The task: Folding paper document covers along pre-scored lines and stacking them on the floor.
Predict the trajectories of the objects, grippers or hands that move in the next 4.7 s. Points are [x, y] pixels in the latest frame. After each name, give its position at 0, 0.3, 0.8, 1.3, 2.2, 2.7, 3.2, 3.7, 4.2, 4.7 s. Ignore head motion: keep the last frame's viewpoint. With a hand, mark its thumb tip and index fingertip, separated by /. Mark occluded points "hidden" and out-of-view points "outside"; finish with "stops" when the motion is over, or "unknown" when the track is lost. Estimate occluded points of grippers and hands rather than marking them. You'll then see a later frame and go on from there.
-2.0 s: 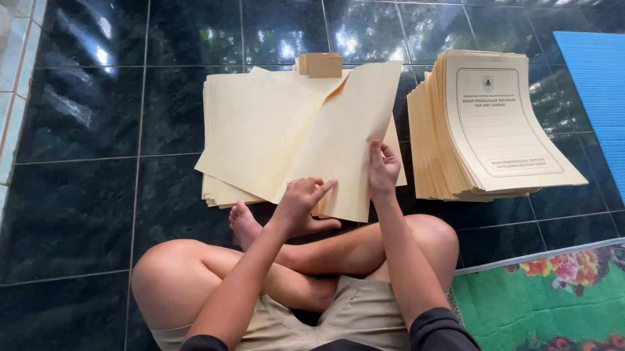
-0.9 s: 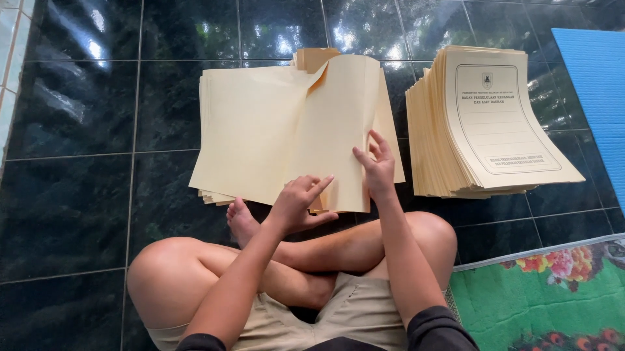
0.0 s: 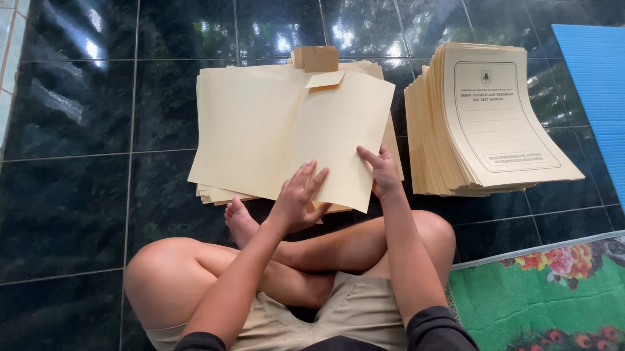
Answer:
cream paper document cover: [291, 135] [292, 134] [281, 136] [269, 132] [274, 132] [287, 134] [294, 132] [294, 133] [307, 131] [307, 131]
cream paper document cover: [498, 117] [498, 117] [498, 117] [498, 117] [498, 117] [498, 117] [498, 117] [498, 117] [498, 117] [482, 123]
left hand: [330, 205]/[329, 167] [331, 208]/[332, 176] [312, 187]/[307, 164] [308, 180]/[309, 158] [299, 183]/[306, 158] [314, 187]/[311, 163] [289, 210]/[290, 178] [304, 199]/[314, 178] [389, 166]/[390, 156] [477, 172]/[454, 162]
right hand: [360, 148]/[366, 144] [369, 156]/[396, 126] [328, 176]/[333, 160] [301, 120]/[313, 107] [296, 109]/[313, 95] [345, 156]/[361, 143] [366, 166]/[379, 153] [376, 148]/[371, 146] [445, 126]/[449, 125] [492, 177]/[489, 190]

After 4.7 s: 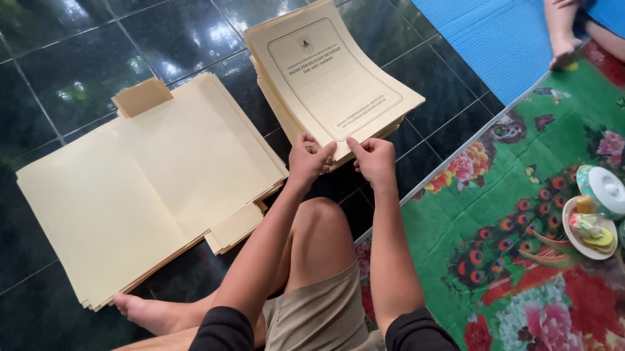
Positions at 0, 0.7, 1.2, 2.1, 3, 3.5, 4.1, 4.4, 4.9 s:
cream paper document cover: [334, 80] [304, 92] [170, 170] [162, 169] [163, 179] [141, 198] [135, 202] stops
left hand: [334, 144]/[314, 142] [266, 144]/[264, 134] [126, 266]/[117, 247] [167, 258]/[145, 239] [142, 254]/[138, 240] [208, 268]/[182, 232] [183, 260]/[176, 226] [177, 265]/[167, 227] [173, 265]/[167, 229]
right hand: [350, 141]/[355, 153] [275, 168]/[290, 190] [220, 180]/[208, 182] [157, 226]/[160, 202] [183, 196]/[213, 171] [208, 178]/[210, 172] [187, 195]/[189, 179] [180, 220]/[178, 187] [192, 198]/[191, 182]

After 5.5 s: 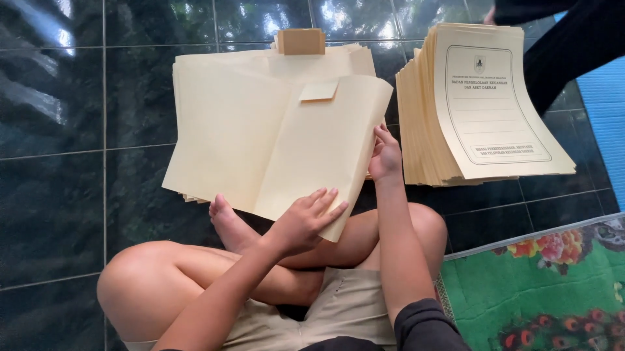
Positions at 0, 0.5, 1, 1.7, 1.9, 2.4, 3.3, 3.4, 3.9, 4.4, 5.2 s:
cream paper document cover: [278, 141] [279, 132] [276, 125] [273, 128] [273, 127] [260, 132] [254, 119] [253, 119] [251, 115] stops
left hand: [314, 229]/[348, 202] [315, 209]/[343, 177] [320, 213]/[329, 183] [316, 196]/[320, 164] [319, 198]/[320, 164] [320, 197]/[317, 172] [292, 181]/[298, 166] [289, 179]/[298, 164] [288, 176]/[292, 165] stops
right hand: [378, 127]/[379, 122] [361, 134]/[358, 126] [370, 132]/[371, 129] [368, 136]/[361, 134] [369, 136]/[361, 135] [357, 155]/[375, 132] [282, 114]/[293, 98] [278, 108]/[289, 91] [268, 95]/[279, 73] [266, 87]/[293, 69] [248, 91]/[271, 67]

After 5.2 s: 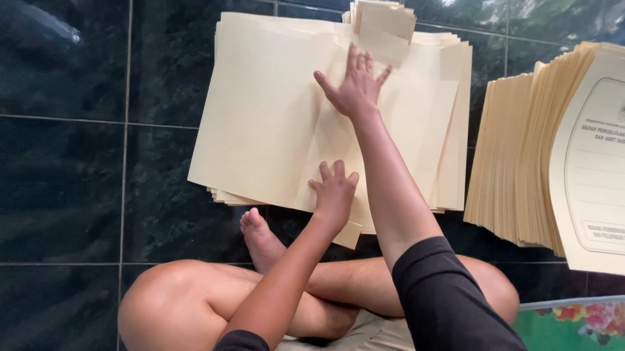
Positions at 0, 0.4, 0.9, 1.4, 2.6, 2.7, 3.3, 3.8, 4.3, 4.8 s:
cream paper document cover: [320, 123] [320, 132] [339, 159] [351, 159] [318, 169] stops
cream paper document cover: [598, 161] [598, 161] [598, 161] [598, 161] [582, 168] [585, 162] [390, 107] [363, 114] [363, 107] [362, 105]
left hand: [336, 199]/[346, 186] [338, 216]/[346, 188] [341, 232]/[341, 199] [320, 225]/[333, 206] [590, 238]/[572, 244] [593, 231]/[583, 238] [362, 196]/[369, 176] [427, 290]/[364, 192] [405, 262]/[375, 193] [403, 263]/[384, 206]
right hand: [318, 74]/[355, 46] [369, 111]/[390, 92] [415, 198]/[439, 179] [449, 195]/[448, 188] outside outside [536, 204]/[530, 193] [431, 205]/[422, 202] [395, 221]/[403, 198] [385, 234]/[405, 201]

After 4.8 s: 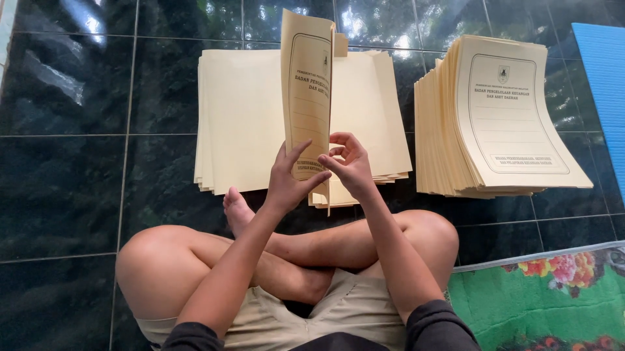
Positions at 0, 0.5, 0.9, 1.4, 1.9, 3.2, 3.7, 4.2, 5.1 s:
cream paper document cover: [309, 105] [325, 105] [310, 119] [299, 125] [300, 124] [302, 123] [314, 130] [312, 116] [311, 119]
left hand: [332, 175]/[312, 140] [295, 154]/[294, 147] [243, 136]/[227, 105] [345, 213]/[346, 172] [336, 201]/[344, 168] [325, 190]/[345, 166] [336, 201]/[362, 185] [336, 203]/[327, 149] [326, 179]/[335, 160]
right hand: [316, 158]/[328, 137] [350, 138]/[351, 134] [371, 135]/[384, 124] [349, 138]/[387, 125] [391, 127]/[386, 122] [377, 142]/[379, 123] [407, 116]/[402, 109] [394, 131]/[389, 129] [395, 131]/[383, 128]

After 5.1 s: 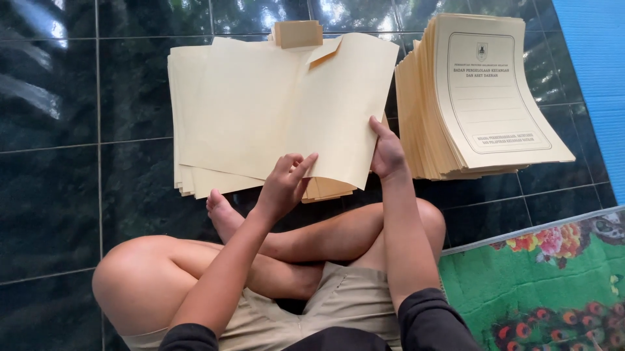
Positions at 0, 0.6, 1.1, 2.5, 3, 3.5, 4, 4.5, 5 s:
cream paper document cover: [291, 112] [290, 108] [265, 118] [261, 109] [267, 113] [259, 115] [260, 124] [263, 115] [262, 114]
left hand: [309, 174]/[317, 153] [318, 196]/[326, 158] [302, 179]/[296, 157] [289, 118]/[279, 99] [289, 119]/[280, 103] [286, 127]/[276, 108] [291, 167]/[283, 148] [277, 186]/[275, 169] [296, 186]/[291, 165]
right hand: [377, 118]/[364, 116] [377, 119]/[375, 115] [348, 140]/[360, 127] [283, 91]/[301, 76] [275, 82]/[291, 63] [279, 88]/[305, 70] [313, 140]/[330, 116] [347, 153]/[357, 135] [362, 136]/[359, 129]

